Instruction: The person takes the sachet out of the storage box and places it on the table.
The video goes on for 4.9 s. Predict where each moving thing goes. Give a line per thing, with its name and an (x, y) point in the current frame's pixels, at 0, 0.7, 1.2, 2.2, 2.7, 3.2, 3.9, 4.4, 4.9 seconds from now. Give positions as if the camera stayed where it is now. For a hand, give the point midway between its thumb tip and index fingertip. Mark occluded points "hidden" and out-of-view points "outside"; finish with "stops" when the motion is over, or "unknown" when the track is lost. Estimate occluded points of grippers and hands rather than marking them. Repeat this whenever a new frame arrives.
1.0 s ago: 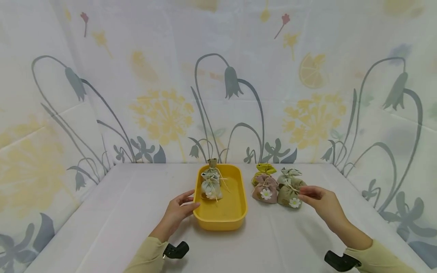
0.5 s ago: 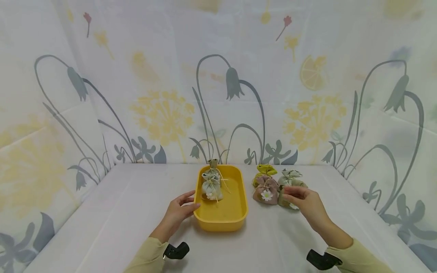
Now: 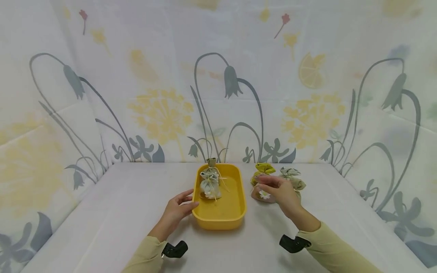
pale blue-green sachet with white flower: (210, 185) (210, 185) (210, 185) (210, 189) (213, 195) (218, 198) (240, 204) (265, 203) (269, 203)
right hand: (260, 181) (237, 174) (220, 173) (214, 178) (219, 181) (225, 183) (248, 188) (272, 188) (278, 190)

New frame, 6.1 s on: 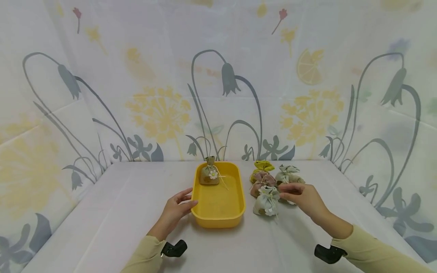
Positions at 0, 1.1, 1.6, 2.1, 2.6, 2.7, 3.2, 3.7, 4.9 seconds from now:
olive green sachet with white flower: (210, 174) (210, 174) (210, 174) (210, 174) (210, 174) (210, 174) (210, 174) (207, 173) (214, 206)
right hand: (281, 190) (248, 186) (237, 178) (227, 172) (218, 165) (218, 164) (216, 159) (209, 163) (214, 196)

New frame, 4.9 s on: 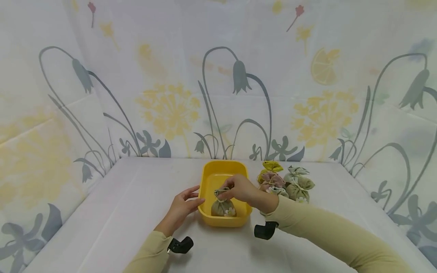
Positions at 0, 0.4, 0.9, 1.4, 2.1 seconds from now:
olive green sachet with white flower: (223, 206) (229, 206) (252, 204) (279, 215) (305, 209)
right hand: (222, 195) (230, 195) (256, 189) (284, 199) (309, 195)

